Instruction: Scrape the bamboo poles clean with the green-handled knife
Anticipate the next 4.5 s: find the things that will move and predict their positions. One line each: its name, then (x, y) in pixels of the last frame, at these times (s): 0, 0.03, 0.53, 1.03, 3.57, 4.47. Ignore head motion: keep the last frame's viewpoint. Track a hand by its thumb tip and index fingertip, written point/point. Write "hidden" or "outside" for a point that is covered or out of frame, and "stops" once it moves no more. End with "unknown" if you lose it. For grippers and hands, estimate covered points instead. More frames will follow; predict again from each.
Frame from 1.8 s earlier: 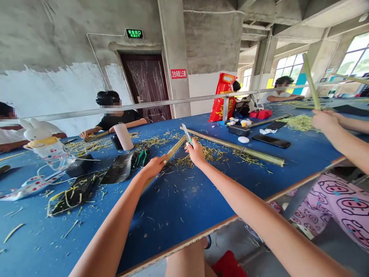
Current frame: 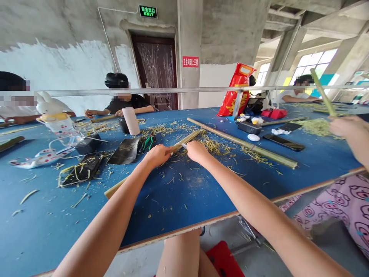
pale scraped bamboo pole: (171, 149) (171, 149) (172, 150) (173, 148) (186, 141) (170, 142)
green-handled utility knife: (185, 146) (185, 146) hidden hidden (200, 151) (192, 142)
left hand: (170, 154)/(172, 147) (171, 154)/(172, 147) (171, 155)/(174, 148) (171, 155)/(173, 148) (183, 158)/(183, 148) (169, 145)/(169, 140)

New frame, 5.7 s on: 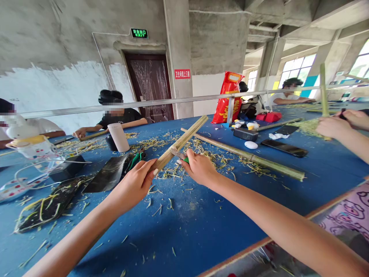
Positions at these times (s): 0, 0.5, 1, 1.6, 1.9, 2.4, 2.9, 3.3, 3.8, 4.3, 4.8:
pale scraped bamboo pole: (158, 165) (160, 167) (160, 165) (163, 163) (164, 162) (162, 170) (155, 167) (181, 182) (189, 186) stops
green-handled utility knife: (186, 159) (184, 160) (182, 158) (184, 155) (186, 155) (217, 135) (257, 122) (212, 155) (191, 174) (190, 177) (191, 178)
left hand: (156, 172)/(158, 160) (158, 170)/(160, 166) (159, 168)/(160, 168) (161, 169)/(161, 168) (160, 171)/(162, 168) (158, 178)/(159, 176) (149, 175)/(158, 164) (166, 166)/(174, 169) (174, 169)/(185, 168) (186, 165)/(184, 169) (186, 165)/(184, 168)
right hand: (180, 161)/(186, 159) (179, 160)/(188, 157) (178, 157)/(187, 155) (179, 155)/(189, 153) (181, 155)/(191, 152) (211, 138)/(218, 143) (257, 108)/(251, 111) (199, 144)/(206, 156) (185, 169)/(193, 177) (189, 174)/(197, 179) (191, 175)/(199, 176)

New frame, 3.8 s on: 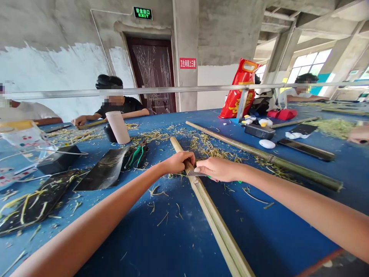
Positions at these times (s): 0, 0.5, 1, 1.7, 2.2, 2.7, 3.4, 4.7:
pale scraped bamboo pole: (198, 187) (200, 188) (200, 189) (198, 192) (191, 192) stops
green-handled utility knife: (203, 174) (200, 177) (201, 178) (202, 185) (194, 179) (194, 181) (197, 185) (194, 177)
left hand: (181, 166)/(193, 166) (195, 162)/(192, 167) (195, 163)/(192, 166) (193, 164)/(191, 167) (190, 163)/(187, 167) stops
right hand: (196, 169)/(204, 177) (199, 174)/(207, 180) (201, 175)/(209, 176) (201, 179)/(211, 188) (194, 176)/(202, 181) (193, 178)/(203, 187) (196, 181)/(206, 191) (194, 173)/(201, 183)

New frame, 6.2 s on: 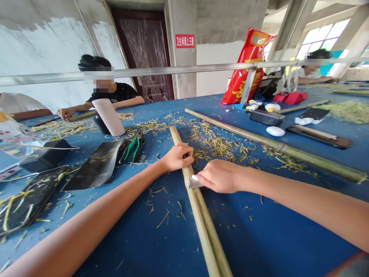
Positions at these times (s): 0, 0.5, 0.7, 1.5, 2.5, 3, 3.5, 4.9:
pale scraped bamboo pole: (194, 193) (194, 191) (193, 190) (194, 196) (197, 191) (193, 185) (187, 199) hidden
green-handled utility knife: (197, 183) (197, 179) (195, 175) (194, 187) (227, 128) (158, 131) (150, 195) (144, 198)
left hand: (191, 157)/(188, 161) (191, 157)/(188, 161) (191, 157)/(188, 161) (191, 156)/(188, 160) (218, 158)/(214, 145) (177, 144)/(167, 145) (147, 201)/(142, 204) (143, 205)/(135, 203)
right hand: (195, 176)/(208, 185) (195, 173)/(208, 185) (195, 170)/(205, 177) (197, 188)/(205, 180) (226, 142)/(215, 132) (194, 259)/(205, 245) outside unknown

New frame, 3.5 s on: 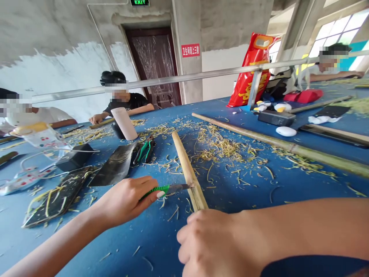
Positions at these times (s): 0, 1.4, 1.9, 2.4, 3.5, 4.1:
green-handled utility knife: (163, 190) (157, 194) (161, 194) (161, 198) (166, 199) (169, 201)
left hand: (160, 195)/(156, 199) (156, 199)/(150, 197) (162, 206)/(147, 203) (162, 207)/(150, 206) (166, 204)/(162, 203) (166, 207)/(163, 205)

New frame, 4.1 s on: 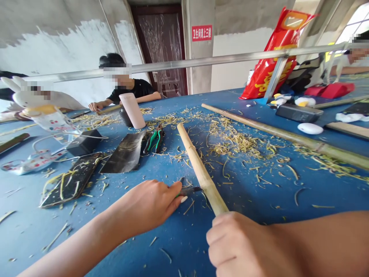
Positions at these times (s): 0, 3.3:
right hand: outside (223, 276)/(250, 264)

